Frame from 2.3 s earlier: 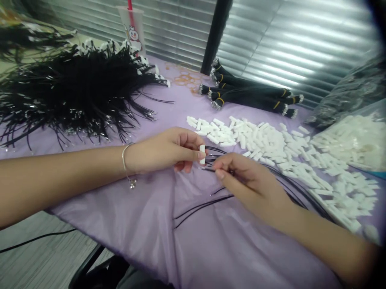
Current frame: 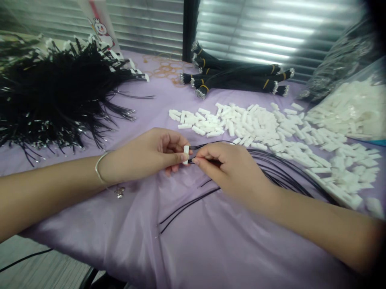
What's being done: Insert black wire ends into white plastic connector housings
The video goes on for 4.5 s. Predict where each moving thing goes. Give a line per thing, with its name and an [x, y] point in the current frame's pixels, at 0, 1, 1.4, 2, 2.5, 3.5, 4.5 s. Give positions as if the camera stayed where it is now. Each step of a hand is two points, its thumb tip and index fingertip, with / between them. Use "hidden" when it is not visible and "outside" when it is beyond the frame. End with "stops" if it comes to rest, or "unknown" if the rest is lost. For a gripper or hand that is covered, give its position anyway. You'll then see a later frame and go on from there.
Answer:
white plastic connector housing: [186, 155] [187, 164] [188, 165] [188, 167] stops
bunch of black wires: [268, 165] [253, 171] [237, 165] [234, 167] [234, 167] [230, 166] [282, 172]
left hand: [194, 159]/[192, 160] [194, 168]/[191, 169] [194, 170]/[195, 171] [195, 170]/[194, 172] [196, 173]/[194, 174] [196, 173]/[193, 175] [194, 174]/[197, 177]
right hand: [198, 159]/[200, 168] [220, 142]/[220, 144] [214, 163]/[212, 171] [217, 166]/[215, 172] [218, 166]/[216, 172] [214, 163]/[215, 173] [208, 165]/[209, 174]

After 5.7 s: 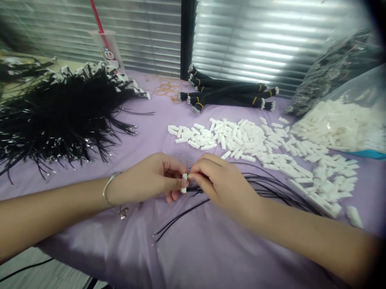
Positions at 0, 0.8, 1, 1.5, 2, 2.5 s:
white plastic connector housing: [184, 183] [181, 173] [183, 176] [183, 176] [183, 178] [181, 167]
bunch of black wires: [265, 183] [268, 184] [267, 184] [268, 187] [265, 188] [283, 187]
left hand: [194, 187]/[189, 192] [187, 178]/[186, 180] [188, 180]/[189, 183] [189, 182]/[189, 184] [188, 181]/[189, 186] [186, 173]/[186, 173]
right hand: [193, 171]/[193, 181] [202, 182]/[202, 186] [203, 177]/[205, 183] [203, 178]/[204, 183] [196, 174]/[196, 180] [209, 188]/[202, 192]

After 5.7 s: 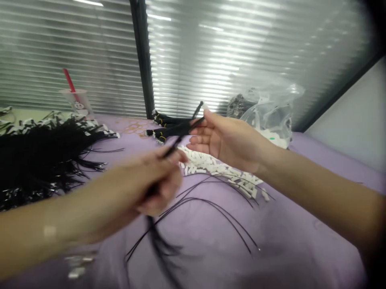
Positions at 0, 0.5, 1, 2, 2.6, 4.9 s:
bunch of black wires: [196, 199] [196, 199] [196, 199] [205, 201] [209, 179] [203, 186]
right hand: [202, 116]/[197, 128] [210, 179]/[208, 179] [209, 176]/[207, 175] [213, 205]/[216, 209] [215, 182]/[219, 187] unknown

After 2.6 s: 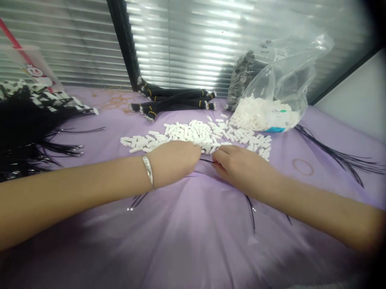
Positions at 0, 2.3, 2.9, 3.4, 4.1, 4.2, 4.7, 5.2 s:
bunch of black wires: [208, 161] [200, 170] [203, 169] [205, 168] [208, 168] stops
white plastic connector housing: hidden hidden hidden [138, 162] [130, 171] [131, 173] [131, 175] [131, 176]
left hand: [192, 163]/[188, 166] [140, 150]/[148, 150] [149, 154]/[152, 155] [141, 158]/[148, 156] [134, 172]/[139, 165] [134, 173]/[139, 164] [135, 176]/[137, 168] [136, 180]/[137, 172]

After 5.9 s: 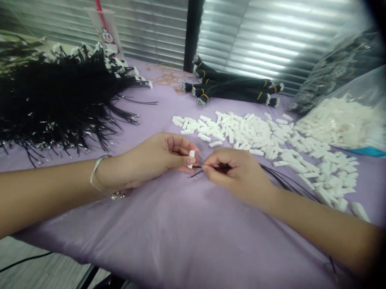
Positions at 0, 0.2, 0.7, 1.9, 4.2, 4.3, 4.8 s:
bunch of black wires: [268, 170] [239, 162] [228, 165] [273, 175] [275, 189] [278, 189] [243, 201]
white plastic connector housing: [191, 159] [193, 165] [193, 163] [191, 161] hidden hidden [199, 253]
pair of thin black wires: hidden hidden hidden hidden [238, 159] [242, 158] [272, 166]
left hand: [200, 163]/[201, 157] [200, 169]/[202, 166] [200, 168]/[201, 164] [197, 163]/[198, 157] [191, 254]/[227, 274] [191, 254]/[224, 274] [203, 264]/[220, 274]
right hand: [209, 170]/[207, 176] [216, 162]/[211, 164] [219, 156]/[216, 159] [213, 172]/[211, 175] [239, 151]/[238, 156] [235, 148]/[232, 153] [200, 168]/[200, 170]

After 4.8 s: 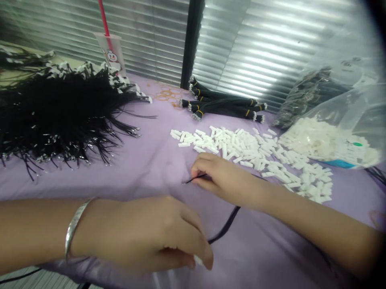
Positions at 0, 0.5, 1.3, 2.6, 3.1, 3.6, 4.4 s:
bunch of black wires: [236, 210] [240, 193] [223, 191] [213, 197] [204, 190] [208, 205] [203, 194]
white plastic connector housing: [198, 261] [196, 185] [195, 182] [192, 190] [192, 181] [197, 192] [192, 185]
pair of thin black wires: [259, 177] [245, 171] [229, 176] [278, 192] [297, 194] [306, 195] [201, 179]
left hand: [202, 271]/[218, 282] [202, 190]/[204, 180] [202, 184]/[201, 176] [202, 191]/[198, 186] [200, 183]/[202, 174] [204, 194]/[205, 188] [200, 187]/[203, 185]
right hand: [197, 180]/[197, 181] [221, 168]/[222, 177] [214, 177]/[220, 188] [199, 186]/[204, 192] [204, 179]/[202, 177] [206, 193]/[210, 195] [210, 185]/[212, 192]

